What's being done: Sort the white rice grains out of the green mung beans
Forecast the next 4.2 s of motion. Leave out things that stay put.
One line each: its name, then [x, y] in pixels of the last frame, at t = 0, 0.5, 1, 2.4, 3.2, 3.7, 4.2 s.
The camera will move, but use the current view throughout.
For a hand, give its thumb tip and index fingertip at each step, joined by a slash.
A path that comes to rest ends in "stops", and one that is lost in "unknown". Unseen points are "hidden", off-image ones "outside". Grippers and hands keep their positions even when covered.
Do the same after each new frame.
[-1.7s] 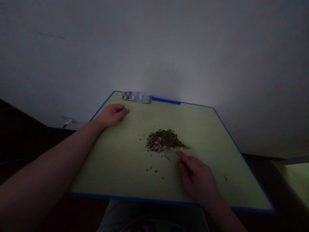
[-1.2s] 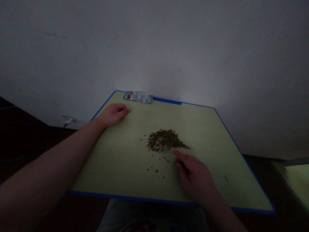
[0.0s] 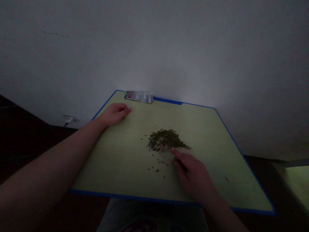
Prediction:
clear plastic protractor: [166, 155] [156, 153] [161, 156] [176, 157] [153, 157] [151, 176] [165, 177]
right hand: [177, 162]/[170, 150] [168, 155]/[157, 146] [173, 157]/[163, 148] [184, 164]/[179, 152] [165, 158]/[153, 150] [159, 165]/[143, 170] [178, 177]/[164, 166]

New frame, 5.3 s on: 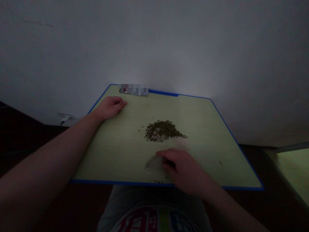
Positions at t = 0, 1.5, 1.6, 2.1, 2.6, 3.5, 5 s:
clear plastic protractor: [155, 164] [171, 177] [173, 175] [173, 162] [172, 146] [179, 146] [177, 149]
left hand: [125, 104]/[122, 109] [127, 104]/[121, 109] [126, 104]/[122, 109] [126, 105]/[121, 110] [127, 104]/[120, 109] [127, 104]/[121, 109] [128, 103]/[126, 101]
right hand: [169, 164]/[158, 155] [185, 179]/[173, 171] [186, 178]/[177, 166] [184, 174]/[174, 168] [174, 159]/[164, 153] [179, 160]/[171, 154] [183, 157]/[174, 151]

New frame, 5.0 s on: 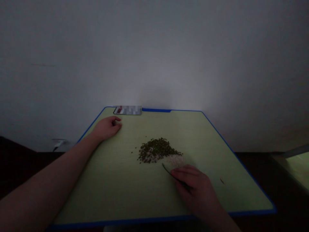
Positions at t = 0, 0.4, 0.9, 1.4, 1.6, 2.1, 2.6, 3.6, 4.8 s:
clear plastic protractor: [171, 171] [171, 171] [173, 167] [179, 153] [176, 153] [169, 161] [166, 164] [162, 169] [156, 191]
left hand: [121, 125]/[120, 122] [125, 119]/[120, 111] [119, 123]/[116, 121] [116, 129]/[110, 132] [117, 131]/[108, 135] stops
right hand: [178, 180]/[169, 174] [179, 180]/[169, 174] [183, 173]/[176, 177] [186, 156]/[180, 157] [187, 161]/[174, 150] [180, 165]/[166, 154] [177, 166]/[164, 159] [174, 170]/[160, 164] [168, 185]/[156, 183]

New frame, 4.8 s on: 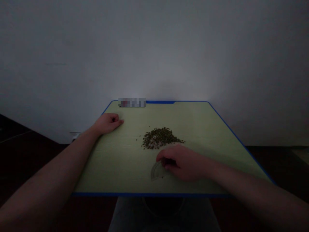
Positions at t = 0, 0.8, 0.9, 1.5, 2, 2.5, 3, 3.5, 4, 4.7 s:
clear plastic protractor: [157, 170] [165, 184] [166, 184] [176, 120] [178, 117] [176, 119] [145, 121] [128, 136] [122, 154] [136, 165]
right hand: [168, 166]/[158, 164] [180, 182]/[167, 180] [180, 184]/[168, 181] [183, 120]/[176, 113] [183, 121]/[179, 115] [180, 122]/[179, 116] [150, 123]/[148, 118] [134, 135]/[129, 131] [130, 150]/[123, 148] [145, 163]/[136, 160]

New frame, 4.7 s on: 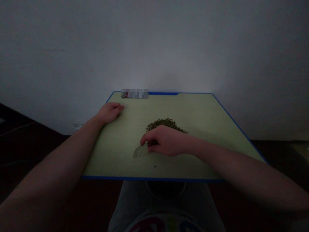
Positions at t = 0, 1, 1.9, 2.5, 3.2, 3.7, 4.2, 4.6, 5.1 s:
clear plastic protractor: [141, 151] [170, 169] [157, 134] [150, 165] [178, 127] [154, 113] [144, 130] [150, 139] [148, 137]
pile of mung beans mixed with rice: [163, 124] [163, 124] [163, 124] [163, 124] [163, 124] [163, 124] [161, 128] [162, 134] [163, 134]
right hand: [149, 150]/[141, 147] [179, 166]/[170, 166] [158, 136]/[155, 137] [159, 159]/[151, 159] [181, 126]/[176, 125] [159, 111]/[153, 111] [147, 124]/[141, 127] [150, 132]/[145, 139] [149, 129]/[143, 137]

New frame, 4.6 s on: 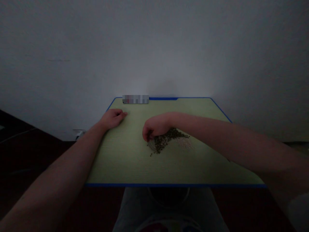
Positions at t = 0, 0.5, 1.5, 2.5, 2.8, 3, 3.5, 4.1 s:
clear plastic protractor: [152, 144] [151, 142] [141, 119] [151, 148] [154, 149] [147, 155] [154, 157] [189, 145]
pile of mung beans mixed with rice: [164, 140] [165, 140] [165, 138] [164, 144] [165, 145] [164, 146] [162, 152] [165, 137]
right hand: [153, 137]/[148, 144] [151, 134]/[146, 143] [144, 114]/[137, 117] [150, 141]/[144, 146] [153, 140]/[148, 148] [146, 144]/[142, 154] [154, 147]/[149, 157] [199, 149]/[192, 143]

